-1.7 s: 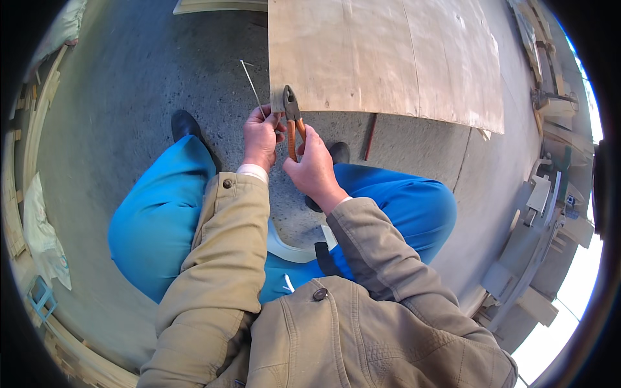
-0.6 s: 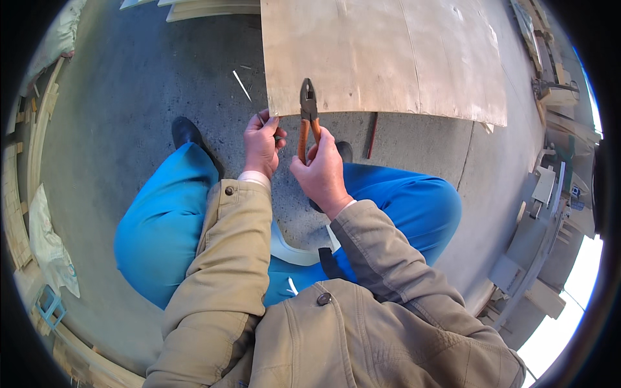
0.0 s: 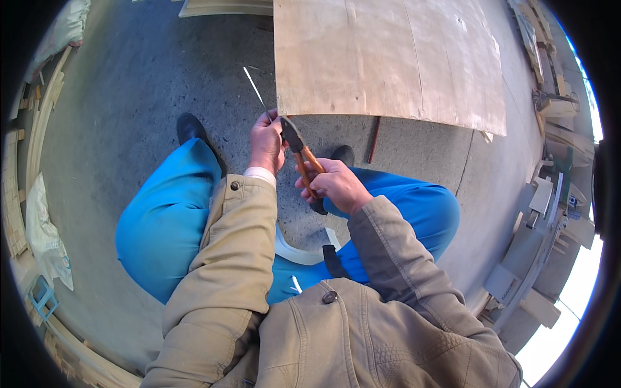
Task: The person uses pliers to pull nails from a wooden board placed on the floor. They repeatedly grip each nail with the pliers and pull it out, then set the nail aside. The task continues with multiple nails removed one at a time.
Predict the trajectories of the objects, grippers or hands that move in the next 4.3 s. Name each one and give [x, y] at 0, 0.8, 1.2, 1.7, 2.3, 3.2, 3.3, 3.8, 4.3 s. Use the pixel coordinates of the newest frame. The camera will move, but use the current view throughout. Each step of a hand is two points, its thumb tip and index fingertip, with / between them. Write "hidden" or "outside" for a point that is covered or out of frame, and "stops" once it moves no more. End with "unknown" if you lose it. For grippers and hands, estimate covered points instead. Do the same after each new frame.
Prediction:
orange-handled pliers: [300, 151] [299, 149] [300, 145] [297, 146] [296, 146] [299, 128] [303, 116] [313, 105] [308, 112]
right hand: [315, 185]/[299, 171] [310, 177]/[298, 166] [314, 175]/[295, 162] [310, 178]/[292, 163] [310, 185]/[288, 159] [319, 162]/[308, 119] [322, 156]/[313, 112] [323, 147]/[320, 101] [321, 152]/[320, 106]

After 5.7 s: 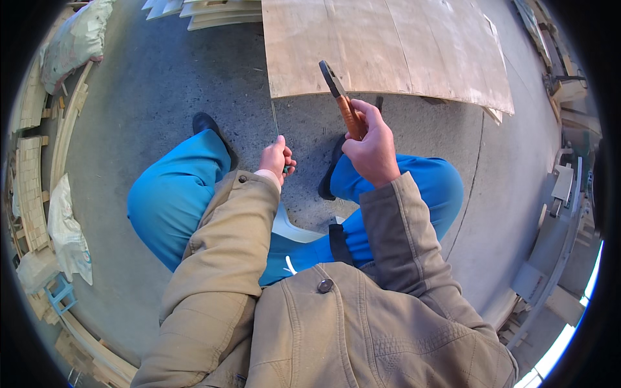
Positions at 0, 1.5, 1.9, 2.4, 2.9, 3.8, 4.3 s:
orange-handled pliers: [343, 99] [325, 104] [310, 112] [302, 106] [255, 123] [275, 104] [287, 104]
green-handled screwdriver: [277, 131] [273, 121] [268, 113] [259, 108] [261, 111] [261, 103] [257, 112]
left hand: [280, 136]/[287, 152] [275, 127]/[283, 143] [272, 117]/[277, 133] [255, 114]/[263, 130] [256, 120]/[262, 123] [260, 120]/[265, 126] [256, 119]/[264, 131]
right hand: [347, 139]/[352, 105] [336, 139]/[336, 106] [324, 143]/[320, 112] [320, 133]/[313, 104] [288, 138]/[263, 114] [283, 111]/[276, 88] [307, 120]/[304, 103]

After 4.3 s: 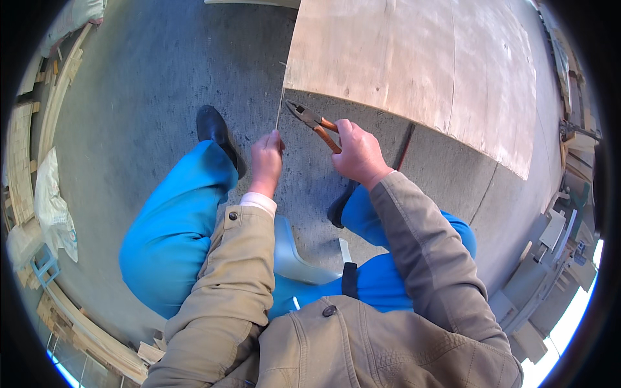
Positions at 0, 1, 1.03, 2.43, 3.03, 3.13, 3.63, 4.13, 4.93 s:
orange-handled pliers: [317, 126] [323, 125] [322, 125] [305, 105] [314, 103] [316, 103] [337, 118] [347, 111] [277, 18]
green-handled screwdriver: [278, 123] [281, 111] [280, 111] [273, 107] [278, 106] [278, 106] [282, 103] [282, 98] [278, 94]
left hand: [276, 132]/[282, 148] [277, 120]/[282, 134] [278, 119]/[282, 133] [272, 115]/[279, 131] [275, 115]/[280, 131] [275, 116]/[282, 131] [281, 112]/[288, 130] [280, 108]/[286, 128] [271, 102]/[271, 121]
right hand: [337, 151]/[337, 130] [342, 149]/[340, 126] [341, 147]/[338, 125] [320, 129]/[322, 108] [327, 129]/[330, 106] [327, 130]/[330, 106] [342, 146]/[349, 128] [345, 132]/[350, 113] [281, 33]/[287, 18]

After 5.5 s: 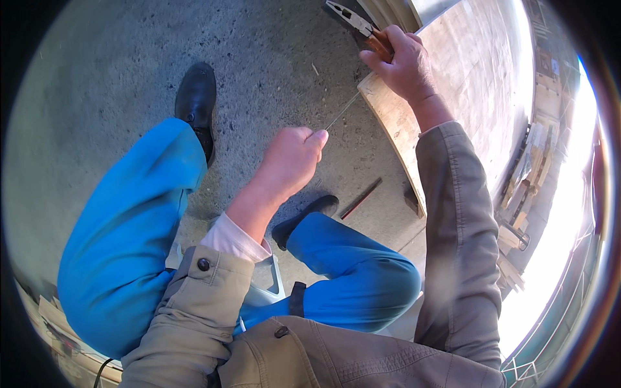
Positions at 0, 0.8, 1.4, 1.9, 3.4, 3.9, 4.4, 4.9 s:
orange-handled pliers: [373, 35] [364, 35] [354, 60] [350, 56] [347, 135] [326, 123] [348, 154] [298, 126]
green-handled screwdriver: [330, 126] [323, 82] [324, 104] [331, 104] [244, 112] [275, 110] [413, 139] [421, 135]
left hand: [326, 132]/[317, 159] [346, 88]/[354, 88] [349, 116]/[350, 116] [350, 114]/[347, 115] [262, 108]/[264, 114] [293, 128]/[292, 136] [409, 154]/[384, 143] [415, 154]/[392, 143]
right hand: [363, 54]/[380, 44] [361, 55]/[378, 46] [355, 77]/[374, 70] [357, 77]/[371, 68] [343, 151]/[351, 129] [343, 133]/[357, 111] [387, 141]/[372, 121] [363, 139]/[354, 124]

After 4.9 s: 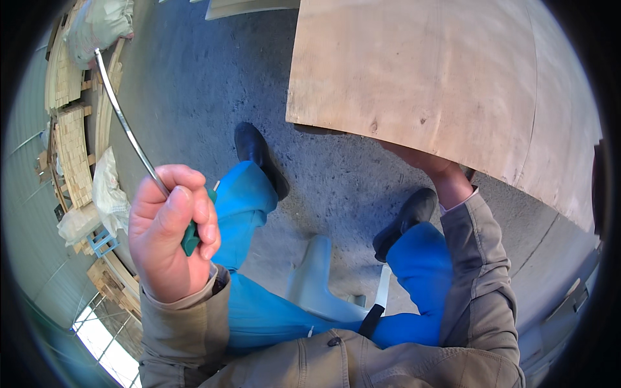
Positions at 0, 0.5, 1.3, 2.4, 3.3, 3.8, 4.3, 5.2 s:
orange-handled pliers: [340, 133] [347, 132] hidden hidden [408, 262] [404, 248] [403, 247] [397, 242]
green-handled screwdriver: [155, 177] [176, 164] [177, 166] [182, 158] [291, 102] [292, 104] [292, 100] [315, 149]
left hand: [174, 184]/[192, 174] [193, 164]/[208, 162] [195, 170]/[212, 165] [204, 159]/[211, 154] [313, 105]/[311, 100] [311, 102]/[310, 100] [313, 102]/[315, 101] [312, 161]/[329, 176]
right hand: [424, 110]/[398, 100] [374, 135]/[374, 101] [430, 117]/[393, 101] [398, 141]/[383, 112] [441, 298]/[431, 280] [436, 287]/[426, 266] [435, 284]/[426, 264] [428, 276]/[422, 258]

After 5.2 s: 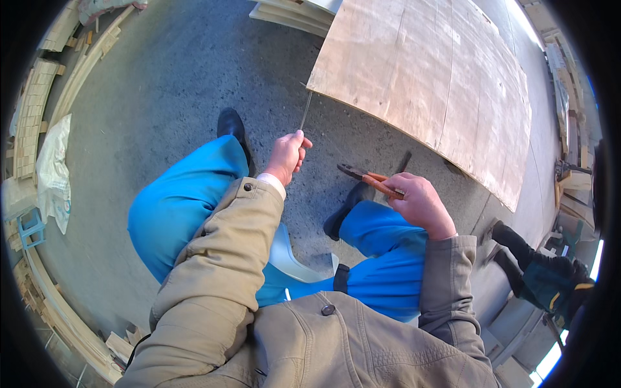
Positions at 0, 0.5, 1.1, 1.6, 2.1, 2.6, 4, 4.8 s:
orange-handled pliers: [367, 178] [366, 178] [365, 177] [365, 177] [365, 178] [366, 178] [356, 55] [355, 53]
green-handled screwdriver: [303, 124] [301, 122] [299, 120] [300, 117] [298, 115] [301, 114] [296, 114] [299, 108]
left hand: [299, 133]/[308, 146] [297, 130]/[306, 145] [297, 126]/[298, 138] [300, 124]/[299, 135] [299, 119]/[296, 130] [303, 117]/[307, 131] [300, 116]/[297, 126] [300, 111]/[297, 123]
right hand: [392, 200]/[386, 187] [392, 200]/[386, 187] [393, 201]/[386, 187] [393, 201]/[385, 187] [393, 202]/[384, 188] [393, 201]/[383, 188] [363, 81]/[370, 60] [363, 78]/[370, 58]

